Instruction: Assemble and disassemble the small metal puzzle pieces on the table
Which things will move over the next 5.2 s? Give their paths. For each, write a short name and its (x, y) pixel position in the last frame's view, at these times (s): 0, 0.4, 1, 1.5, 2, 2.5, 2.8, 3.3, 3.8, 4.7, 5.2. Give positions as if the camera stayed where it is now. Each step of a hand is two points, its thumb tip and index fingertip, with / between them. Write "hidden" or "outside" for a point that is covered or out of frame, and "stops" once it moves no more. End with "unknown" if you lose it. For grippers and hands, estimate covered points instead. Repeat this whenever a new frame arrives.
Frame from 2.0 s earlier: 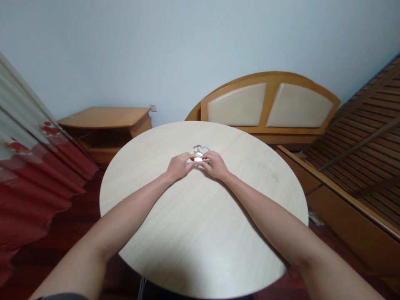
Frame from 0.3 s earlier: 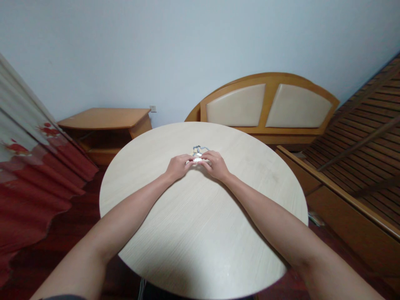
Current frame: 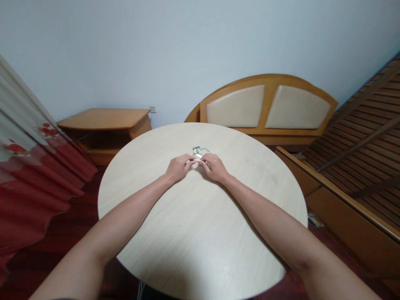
small white flat strip: (196, 161) (195, 162) (196, 161) (194, 159) (174, 161) (178, 166) (178, 166) (178, 166) (178, 166) hidden hidden
small gray metal strip: (206, 150) (206, 150) (206, 150) (206, 150) (206, 150) (206, 150) (206, 150) (205, 151) (211, 156) (210, 158) (199, 164)
left hand: (194, 162)/(196, 161) (195, 163)/(198, 161) (193, 162)/(197, 159) (190, 158)/(191, 160) (172, 156)/(171, 163) (175, 160)/(174, 167) (176, 159)/(175, 166) (177, 159)/(176, 165) (183, 171)/(180, 163) (186, 162)/(189, 162) (195, 162)/(194, 164)
right hand: (197, 161)/(199, 165) (196, 163)/(197, 163) (196, 162)/(197, 162) (197, 162)/(197, 164) (210, 153)/(207, 156) (209, 156)/(206, 154) (208, 158)/(205, 153) (209, 159)/(204, 154) (213, 157)/(211, 157) (213, 157)/(212, 159) (202, 163)/(201, 164)

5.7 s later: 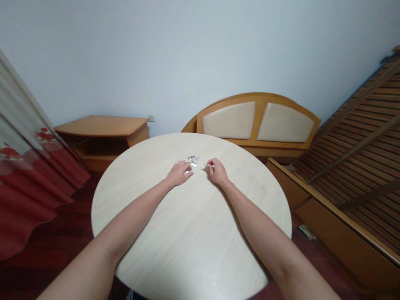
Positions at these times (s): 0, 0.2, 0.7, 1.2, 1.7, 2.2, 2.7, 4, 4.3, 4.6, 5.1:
small gray metal strip: (205, 169) (208, 167) (205, 165) (188, 172) (189, 172) stops
right hand: (209, 166)/(207, 166) (210, 167)/(209, 168) (206, 167)/(205, 167) (189, 172)/(188, 173) (192, 172)/(190, 173) (192, 173)/(190, 174) stops

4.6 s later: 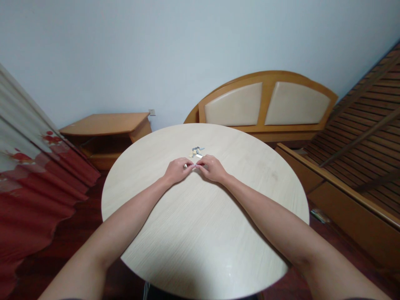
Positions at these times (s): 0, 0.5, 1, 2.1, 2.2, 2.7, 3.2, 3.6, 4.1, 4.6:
small gray metal strip: (195, 166) (196, 166) (196, 165) (195, 164) (195, 165) (196, 165) (196, 167) (196, 166) (190, 169) (182, 177)
left hand: (194, 166)/(193, 167) (193, 166)/(194, 167) (192, 166)/(194, 166) (191, 165)/(194, 165) (191, 166)/(193, 165) (193, 168)/(195, 168) (194, 167)/(194, 168) (193, 167)/(194, 168) (188, 170)/(188, 169) (181, 178)/(181, 177)
right hand: (196, 166)/(196, 168) (198, 167)/(197, 168) (197, 166)/(196, 168) (198, 166)/(197, 166) (198, 166)/(197, 167) (199, 166)/(197, 166) (199, 166)/(197, 167) (199, 166)/(197, 167) (199, 163)/(197, 157) (206, 157)/(204, 155)

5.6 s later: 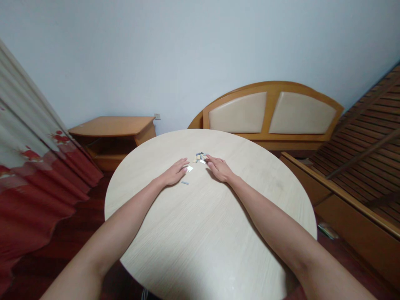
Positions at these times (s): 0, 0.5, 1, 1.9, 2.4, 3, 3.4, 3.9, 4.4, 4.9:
small gray metal strip: (206, 157) (221, 160) (224, 163) (196, 172) stops
left hand: (187, 169)/(190, 164) (189, 167)/(191, 165) (186, 165)/(188, 164) (195, 173)/(195, 173) stops
right hand: (209, 163)/(204, 156) (223, 161)/(220, 159) (225, 162)/(223, 164) (199, 174)/(195, 173) stops

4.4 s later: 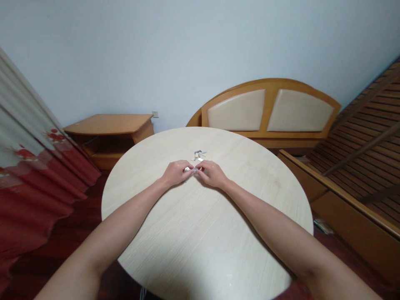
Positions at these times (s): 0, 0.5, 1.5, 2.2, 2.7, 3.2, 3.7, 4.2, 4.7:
small gray metal strip: (195, 170) (195, 170) (195, 169) (195, 168) (184, 174) (182, 179) stops
left hand: (193, 171)/(193, 171) (192, 170)/(192, 171) (194, 171)/(194, 170) (193, 169)/(194, 170) (182, 174)/(185, 176) (182, 181)/(183, 180) (184, 183)/(186, 183) (181, 171)/(180, 174) (179, 166)/(178, 169)
right hand: (197, 171)/(195, 171) (197, 170)/(195, 172) (197, 170)/(195, 171) (197, 168)/(196, 171) (199, 167)/(199, 173) (199, 167)/(199, 173) (204, 162)/(202, 166) (203, 162)/(200, 157) (205, 159)/(203, 155)

